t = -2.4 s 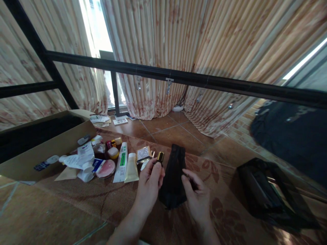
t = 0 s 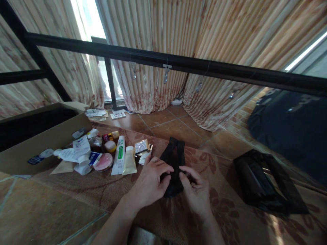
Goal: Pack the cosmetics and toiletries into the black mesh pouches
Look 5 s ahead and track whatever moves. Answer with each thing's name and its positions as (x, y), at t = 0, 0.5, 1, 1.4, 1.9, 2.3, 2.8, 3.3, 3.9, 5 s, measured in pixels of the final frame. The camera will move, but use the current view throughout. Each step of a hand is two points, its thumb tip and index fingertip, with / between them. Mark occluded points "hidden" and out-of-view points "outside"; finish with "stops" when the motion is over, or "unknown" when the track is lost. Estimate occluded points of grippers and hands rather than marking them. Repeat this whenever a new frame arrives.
glittery gold square compact: (142, 147) (142, 147) (142, 147) (144, 146) (144, 145) (142, 143) (149, 148) (149, 149) (149, 150) (151, 149)
left hand: (168, 177)/(176, 175) (155, 160)/(159, 156) (135, 157)/(137, 147) (139, 155)/(143, 139) (143, 153)/(143, 137) (134, 146)/(142, 142) (136, 144)/(156, 142) (137, 146)/(155, 144) (137, 147)/(154, 144) (148, 154)/(154, 148)

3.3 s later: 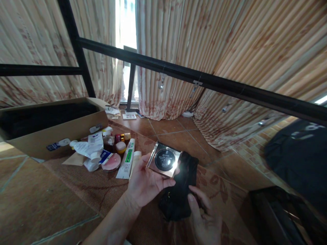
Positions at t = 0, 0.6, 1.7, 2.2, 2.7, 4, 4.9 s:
left hand: (153, 154)/(171, 156) (153, 156)/(170, 156) (163, 166)/(170, 160) (167, 167)/(166, 149) (170, 171)/(167, 149) (159, 158)/(166, 157) (149, 154)/(164, 153)

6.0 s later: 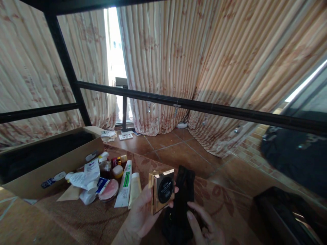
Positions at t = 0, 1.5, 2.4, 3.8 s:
glittery gold square compact: (162, 190) (185, 203) (193, 207) (192, 207)
left hand: (153, 188)/(166, 180) (181, 217)/(189, 186) (184, 205)/(181, 183) (186, 205)/(183, 188)

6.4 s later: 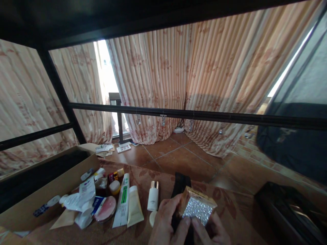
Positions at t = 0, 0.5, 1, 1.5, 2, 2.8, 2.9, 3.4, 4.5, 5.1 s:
left hand: (186, 219)/(182, 197) (182, 218)/(185, 197) (180, 220)/(184, 197) (182, 222)/(185, 198) (183, 220)/(189, 201) (184, 215)/(184, 199) (185, 216)/(185, 201) (184, 216)/(188, 205) (184, 218)/(188, 217) (187, 217)/(188, 210)

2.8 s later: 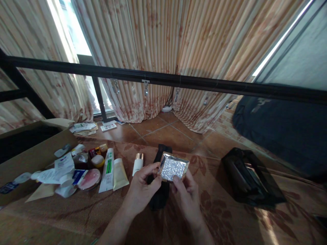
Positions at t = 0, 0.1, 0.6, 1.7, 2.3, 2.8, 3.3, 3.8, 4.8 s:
left hand: (162, 176)/(164, 164) (163, 176)/(165, 165) (162, 176)/(166, 169) (162, 178)/(165, 178) (165, 177)/(166, 172) (165, 176)/(166, 175) (164, 176)/(166, 174) (164, 175)/(166, 169) (167, 176)/(169, 173)

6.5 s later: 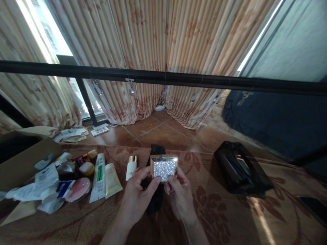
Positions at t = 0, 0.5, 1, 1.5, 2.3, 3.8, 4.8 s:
glittery gold square compact: (164, 168) (164, 168) (166, 168) (168, 171) (171, 171) (166, 169) (165, 175)
left hand: (159, 178)/(160, 176) (159, 178)/(161, 178) (160, 179)/(161, 180) (160, 179)/(163, 176) (160, 184)/(162, 181) (158, 180)/(162, 175) (162, 181)/(156, 186)
right hand: (168, 174)/(167, 171) (167, 175)/(168, 172) (165, 177)/(169, 172) (163, 178)/(167, 176) (162, 179)/(168, 172) (171, 178)/(167, 175) (171, 178)/(166, 176)

